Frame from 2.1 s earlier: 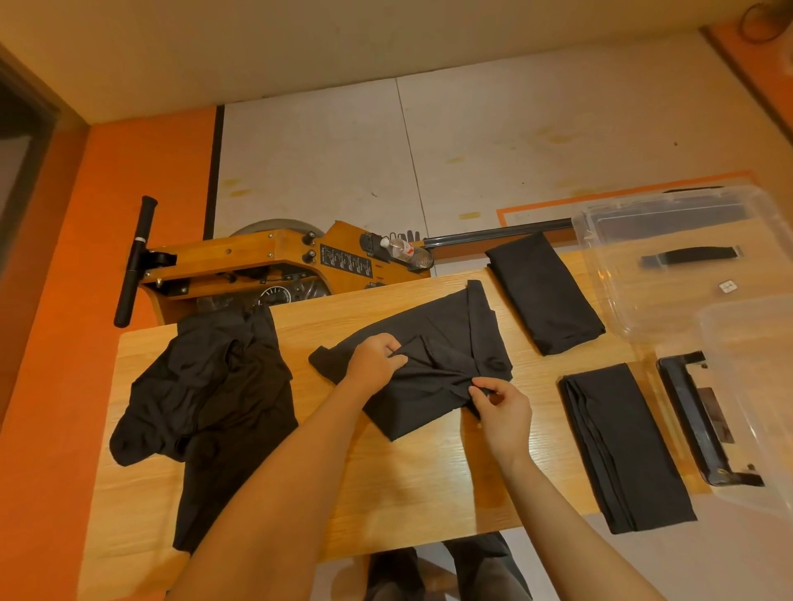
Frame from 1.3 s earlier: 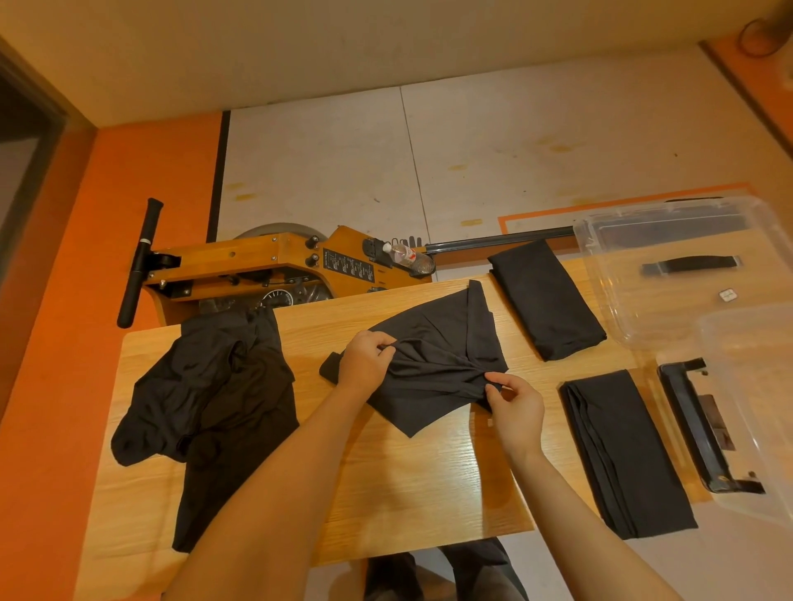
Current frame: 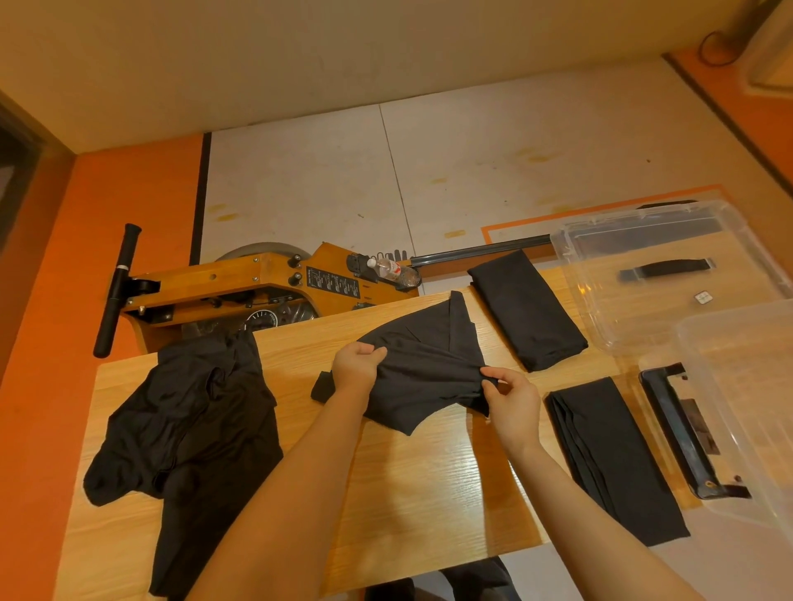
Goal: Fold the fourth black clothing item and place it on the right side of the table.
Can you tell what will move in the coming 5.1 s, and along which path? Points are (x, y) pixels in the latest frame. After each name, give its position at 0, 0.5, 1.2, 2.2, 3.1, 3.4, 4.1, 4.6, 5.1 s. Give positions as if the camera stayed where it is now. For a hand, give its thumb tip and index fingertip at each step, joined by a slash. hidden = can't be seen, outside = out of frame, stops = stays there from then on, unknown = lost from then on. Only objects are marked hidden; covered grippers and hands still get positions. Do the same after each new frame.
small black garment: (420, 363) (422, 362) (400, 339) (337, 284) (313, 303) (303, 260) (353, 343) (370, 390) (376, 396)
left hand: (383, 349)/(376, 350) (391, 351)/(398, 340) (357, 298)/(357, 294) (198, 197)/(201, 191) (220, 234)/(217, 199) (206, 196)/(203, 161) (289, 337)/(301, 332) (324, 441)/(328, 443) (324, 424)/(330, 411)
right hand: (487, 382)/(484, 368) (487, 378)/(483, 364) (494, 308)/(484, 294) (431, 156)/(419, 130) (410, 204)/(396, 184) (396, 168)/(381, 152) (432, 329)/(417, 317) (437, 427)/(431, 444) (437, 425)/(433, 405)

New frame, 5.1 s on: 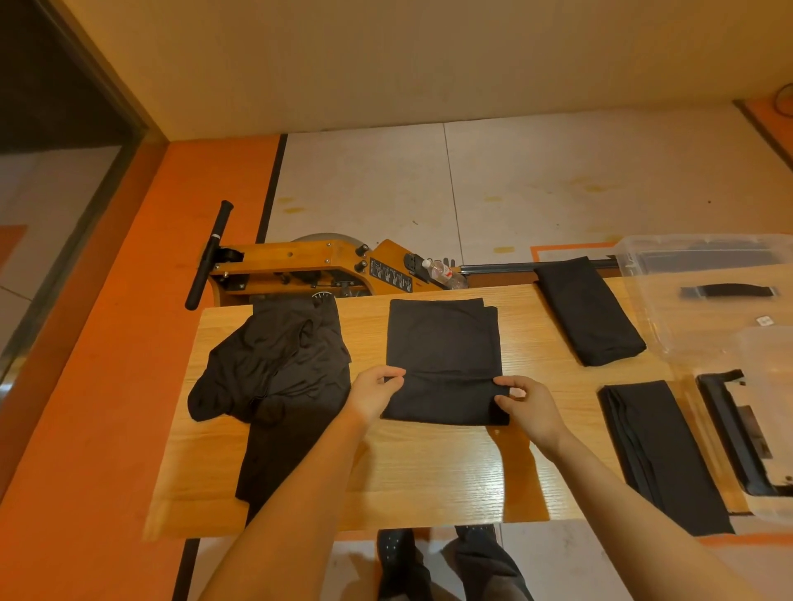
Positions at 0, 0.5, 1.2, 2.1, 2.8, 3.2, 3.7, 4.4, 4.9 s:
small black garment: (445, 363) (445, 359) (442, 358) (441, 365) (441, 355) (438, 347) (436, 364) (433, 353) (433, 355)
left hand: (398, 379)/(402, 371) (400, 372)/(399, 357) (405, 390)/(402, 369) (403, 421)/(403, 390) (399, 394)/(397, 383) (394, 365)/(392, 356) (392, 378)/(397, 365) (381, 350)/(370, 335) (380, 353)/(369, 349)
right hand: (499, 396)/(495, 380) (496, 392)/(491, 363) (480, 397)/(481, 376) (498, 419)/(495, 396) (497, 394)/(494, 386) (491, 358)/(496, 352) (487, 372)/(478, 358) (477, 338)/(480, 308) (480, 338)/(491, 323)

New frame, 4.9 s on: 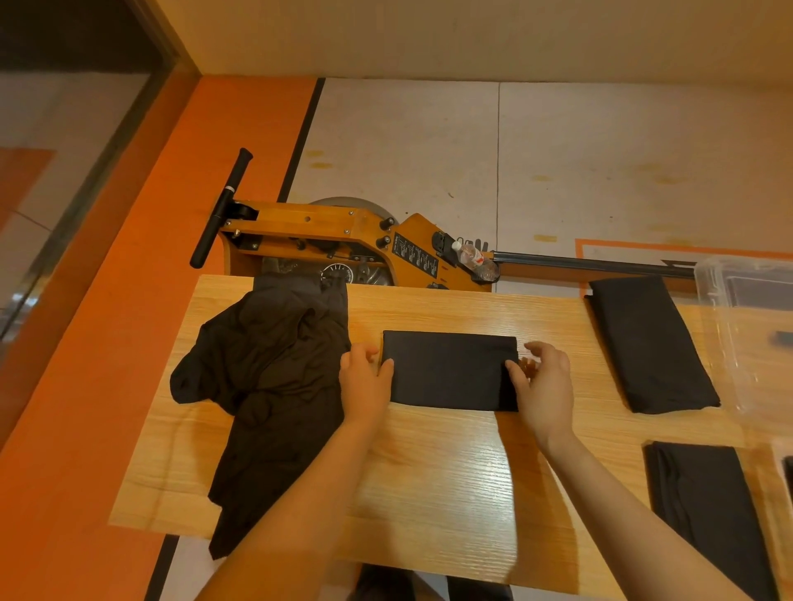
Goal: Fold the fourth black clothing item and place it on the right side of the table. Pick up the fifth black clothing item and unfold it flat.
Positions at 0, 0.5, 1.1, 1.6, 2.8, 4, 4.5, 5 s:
small black garment: (450, 371) (450, 372) (454, 371) (499, 383) (733, 555) stops
left hand: (388, 358)/(376, 350) (400, 382)/(388, 356) (409, 374)/(412, 359) (441, 368)/(454, 340) (713, 479)/(723, 465) (629, 416)/(649, 381) (415, 345)/(415, 307) (270, 409)/(251, 378)
right hand: (509, 360)/(525, 342) (498, 376)/(521, 363) (509, 366)/(497, 363) (557, 411)/(558, 384) outside (666, 529)/(720, 512) (473, 383)/(488, 344) (336, 397)/(329, 355)

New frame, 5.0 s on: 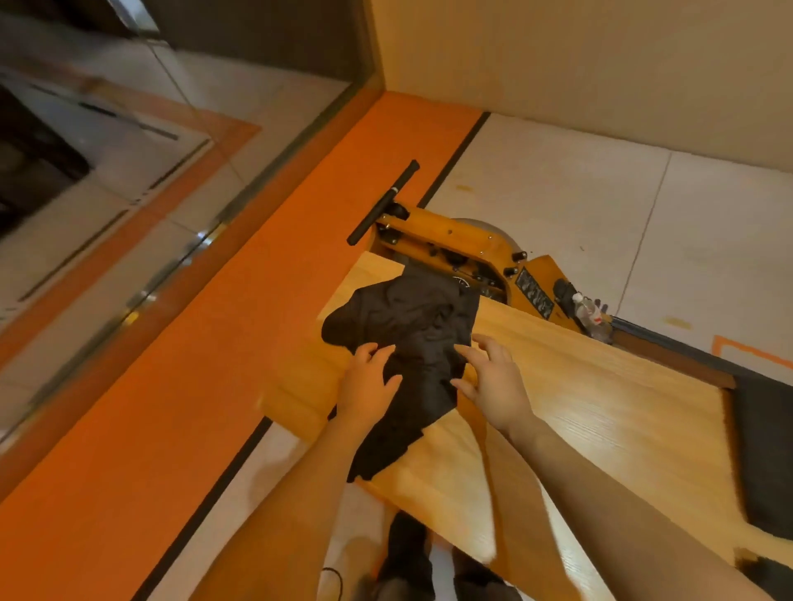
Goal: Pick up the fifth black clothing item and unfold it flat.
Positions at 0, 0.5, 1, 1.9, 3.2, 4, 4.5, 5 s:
crumpled black garment: (406, 351) (406, 351) (395, 362) (400, 351) (405, 351) (412, 352) (405, 358) (402, 357)
left hand: (399, 371)/(391, 342) (379, 443)/(374, 401) (356, 418)/(360, 390) (402, 375)/(402, 347) (418, 349)/(416, 325) (449, 353)/(455, 342) (404, 358)/(406, 341) (440, 383)/(446, 355)
right hand: (455, 382)/(458, 347) (424, 419)/(424, 375) (422, 421)/(422, 391) (466, 328)/(460, 327) (494, 325)/(501, 321) (526, 369)/(526, 364) (491, 375)/(497, 364) (492, 391)/(491, 375)

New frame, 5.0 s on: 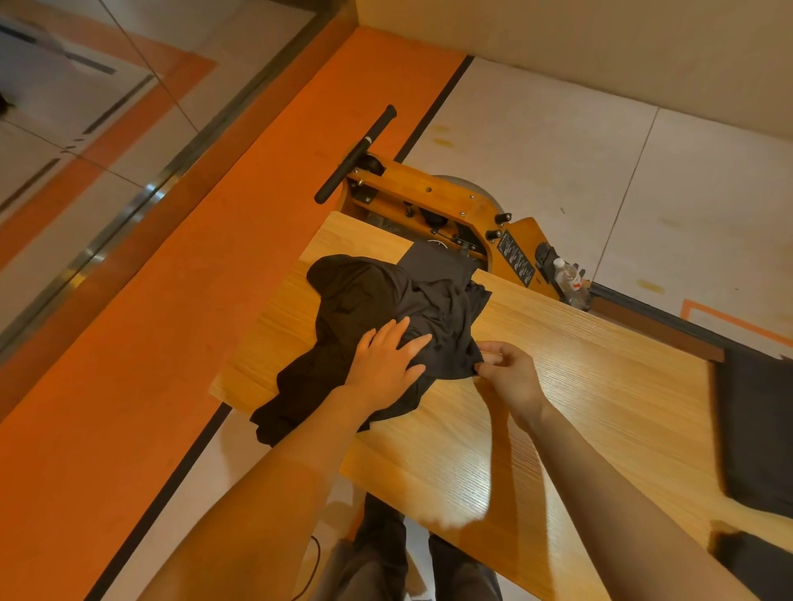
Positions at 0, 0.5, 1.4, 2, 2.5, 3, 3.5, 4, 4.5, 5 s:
left hand: (420, 361)/(426, 330) (412, 367)/(419, 338) (452, 357)/(460, 323) (418, 338)/(418, 334) (412, 327)/(409, 303) (490, 350)/(493, 338) (502, 352)/(500, 343) (448, 360)/(459, 350) (416, 348)/(413, 339) (423, 351)/(422, 342)
right hand: (476, 369)/(476, 351) (488, 363)/(478, 352) (570, 343)/(573, 327) (559, 352)/(549, 334) (505, 334)/(506, 329) (521, 335)/(514, 328) (550, 329)/(542, 317) (554, 336)/(547, 323) (425, 356)/(424, 342) (435, 356)/(436, 344)

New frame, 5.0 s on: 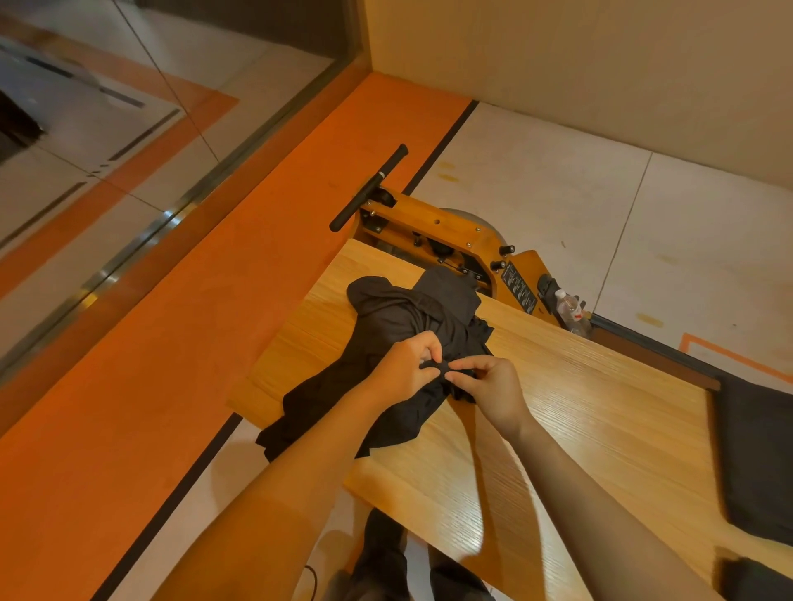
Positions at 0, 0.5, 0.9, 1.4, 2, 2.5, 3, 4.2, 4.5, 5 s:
crumpled black garment: (390, 353) (392, 351) (399, 351) (407, 362) (396, 363) (392, 361) (384, 357) (385, 360) (388, 360) (395, 359)
left hand: (434, 371)/(434, 362) (433, 376)/(432, 370) (430, 371)/(444, 375) (410, 362)/(415, 355) (366, 351)/(368, 339) (366, 330)/(366, 330) (347, 360)/(338, 358) (344, 353)/(343, 353) (337, 352)/(359, 351) (368, 350)/(369, 337)
right hand: (446, 377)/(446, 366) (471, 364)/(469, 362) (495, 365)/(492, 361) (532, 354)/(530, 348) (498, 363)/(497, 362) (465, 340)/(462, 340) (405, 365)/(413, 353) (411, 375)/(414, 359) (414, 373)/(415, 359) (442, 369)/(439, 355)

